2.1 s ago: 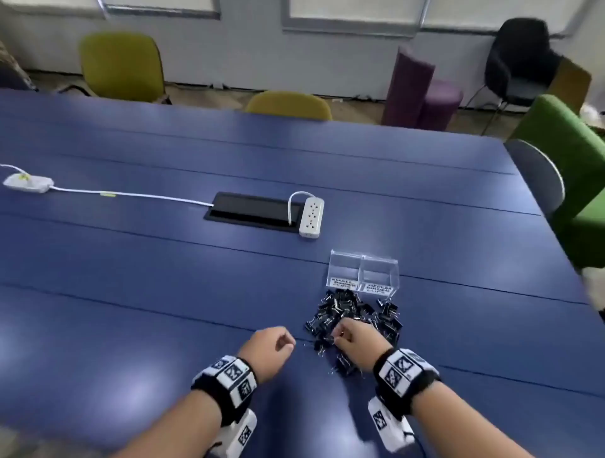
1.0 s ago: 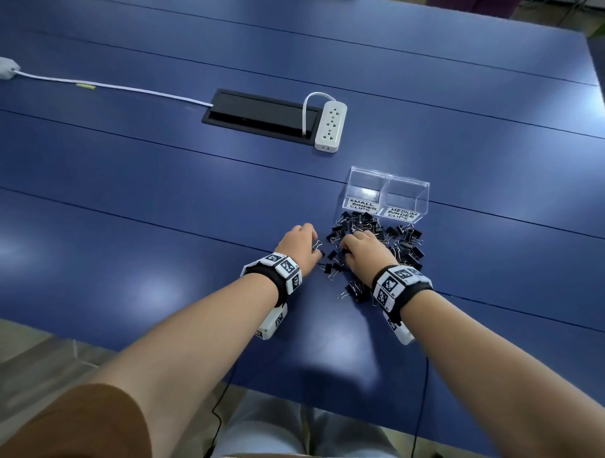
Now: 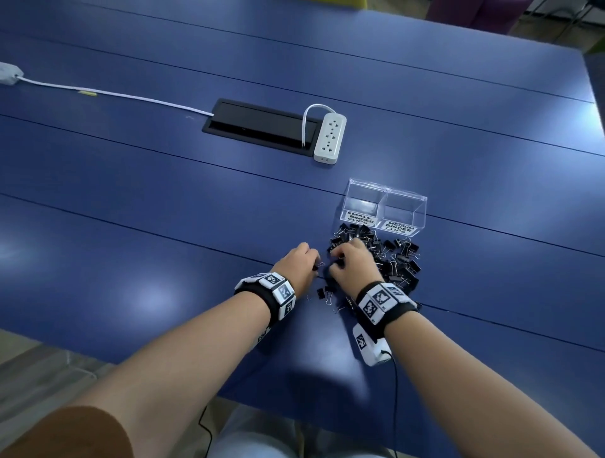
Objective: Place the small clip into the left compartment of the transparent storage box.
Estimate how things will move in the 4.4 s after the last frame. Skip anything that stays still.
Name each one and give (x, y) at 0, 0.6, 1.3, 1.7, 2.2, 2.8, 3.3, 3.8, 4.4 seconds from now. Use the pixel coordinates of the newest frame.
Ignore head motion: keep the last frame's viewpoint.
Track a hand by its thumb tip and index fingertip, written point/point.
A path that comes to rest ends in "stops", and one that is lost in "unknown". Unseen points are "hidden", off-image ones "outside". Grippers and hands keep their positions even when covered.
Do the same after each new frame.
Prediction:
left hand: (314, 269)/(314, 263) (349, 226)/(346, 225) (336, 260)/(340, 257) (323, 300)/(316, 290) (328, 248)/(334, 238) (329, 257)/(328, 249) (321, 262)/(324, 261) (356, 197)/(362, 198) (353, 276)/(355, 275)
right hand: (336, 264)/(334, 257) (380, 212)/(373, 210) (356, 282)/(348, 277) (343, 285)/(341, 280) (362, 260)/(356, 258) (348, 261)/(341, 252) (375, 205)/(372, 202) (390, 208)/(376, 208) (380, 284)/(371, 278)

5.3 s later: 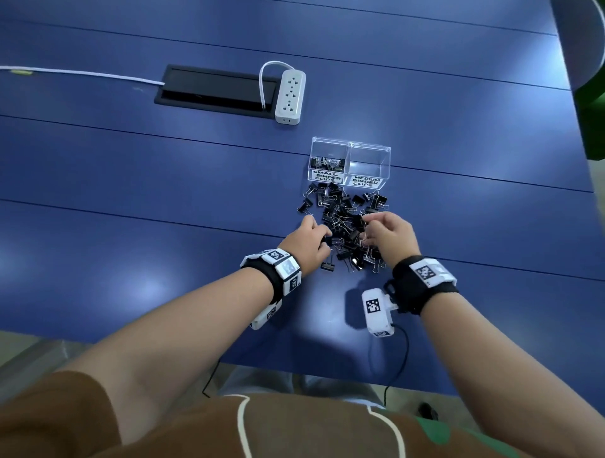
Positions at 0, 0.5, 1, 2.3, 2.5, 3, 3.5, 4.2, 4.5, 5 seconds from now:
left hand: (323, 244)/(325, 237) (325, 242)/(328, 236) (312, 244)/(314, 240) (321, 158)/(323, 153) (303, 187)/(307, 183) (302, 219)/(303, 212) (302, 210)/(302, 195) (292, 217)/(292, 213) (303, 203)/(302, 202) (326, 156)/(334, 151)
right hand: (373, 226)/(363, 222) (348, 235)/(343, 228) (337, 225)/(339, 228) (343, 152)/(343, 152) (335, 149)/(326, 149) (333, 219)/(328, 218) (327, 203)/(318, 203) (317, 196)/(317, 198) (337, 152)/(334, 150) (346, 208)/(343, 204)

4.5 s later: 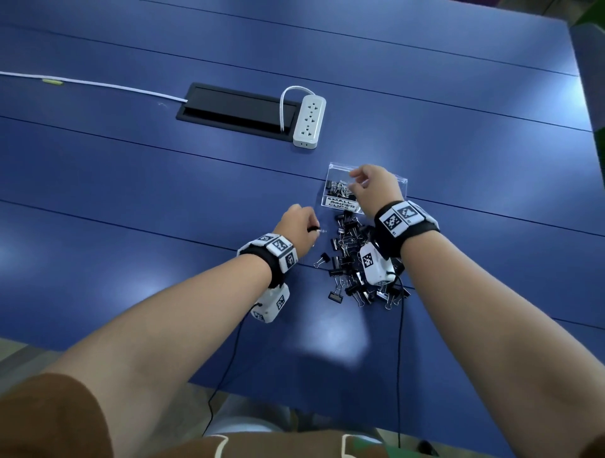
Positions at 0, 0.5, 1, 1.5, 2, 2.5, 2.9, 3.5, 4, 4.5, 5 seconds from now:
small black binder clip: hidden hidden hidden (347, 215) (347, 215) (347, 215) (347, 215) (347, 215) (348, 212) (337, 219) (326, 226)
small black binder clip: hidden hidden hidden hidden hidden hidden hidden hidden hidden (371, 232) (353, 190)
left hand: (315, 229)/(314, 228) (343, 184)/(351, 181) (327, 240)/(338, 235) (324, 234)/(327, 231) (321, 233)/(328, 224) (313, 233)/(322, 225) (320, 231)/(321, 227) (344, 183)/(346, 173) (327, 233)/(341, 223) (326, 227)/(333, 220) (316, 226)/(322, 225)
right hand: (353, 182)/(351, 179) (359, 238)/(355, 233) (355, 238)/(350, 230) (362, 241)/(364, 238) (365, 229)/(370, 226) (355, 209)/(359, 207) (356, 190)/(352, 191) (364, 240)/(354, 228) (364, 237)/(360, 235) (376, 235)/(373, 228) (361, 185)/(359, 172)

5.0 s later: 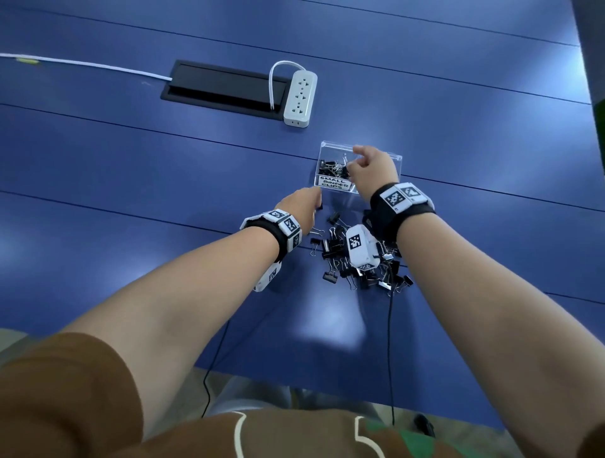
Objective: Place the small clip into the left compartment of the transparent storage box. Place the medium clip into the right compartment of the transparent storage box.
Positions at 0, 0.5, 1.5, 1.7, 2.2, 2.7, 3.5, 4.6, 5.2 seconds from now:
left hand: (309, 207)/(315, 205) (324, 162)/(334, 162) (306, 241)/(311, 238) (319, 246)/(332, 252) (311, 244)/(316, 246) (344, 275)/(341, 265) (322, 230)/(326, 231) (346, 205)/(350, 205) (335, 230)/(337, 221)
right hand: (354, 162)/(352, 149) (338, 239)/(330, 237) (369, 228)/(372, 240) (356, 258)/(352, 263) (344, 247)/(361, 259) (371, 220)/(374, 233) (359, 210)/(355, 216) (379, 232)/(374, 225) (361, 236)/(361, 228)

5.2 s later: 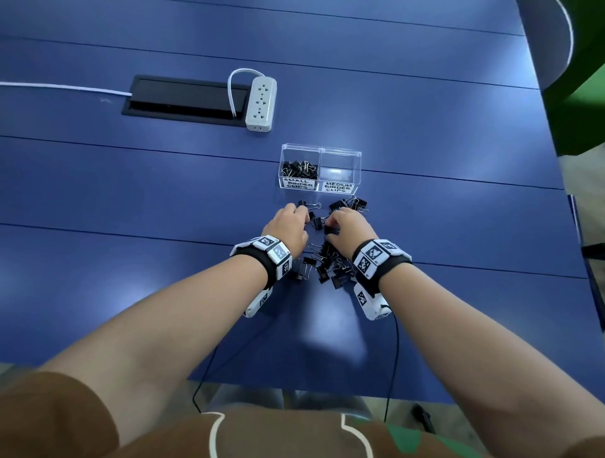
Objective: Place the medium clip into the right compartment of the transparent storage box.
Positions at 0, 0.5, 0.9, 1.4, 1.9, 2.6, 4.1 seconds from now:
small black binder clip: hidden hidden hidden (347, 229) (323, 169) hidden hidden
left hand: (302, 229)/(304, 220) (298, 208)/(307, 206) (313, 226)/(316, 224) (330, 219)/(325, 211) (305, 219)/(301, 217) (303, 161)/(305, 157) (320, 210)/(320, 203)
right hand: (329, 233)/(328, 225) (357, 212)/(346, 209) (363, 218)/(364, 215) (347, 233)/(355, 230) (321, 174)/(322, 169) (369, 213)/(362, 208) (352, 215)/(350, 213)

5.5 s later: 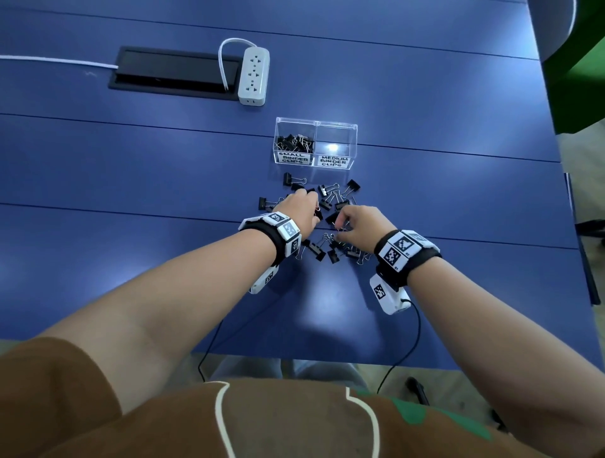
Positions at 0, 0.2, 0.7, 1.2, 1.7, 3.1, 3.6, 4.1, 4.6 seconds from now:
black binder clip: hidden hidden hidden hidden hidden (362, 236) (363, 240) (368, 246) (365, 218)
left hand: (318, 215)/(313, 206) (315, 202)/(314, 199) (338, 239)/(335, 230) (333, 236)/(327, 226) (318, 233)/(319, 226) (328, 216)/(332, 212) (312, 242)/(317, 235) (326, 260)/(323, 252) (287, 210)/(297, 222)
right hand: (338, 234)/(340, 228) (342, 240)/(342, 236) (353, 238)/(353, 234) (351, 235)/(358, 230) (321, 146)/(321, 145) (375, 232)/(363, 224) (372, 242)/(362, 234) (363, 251)/(372, 244) (370, 220)/(368, 222)

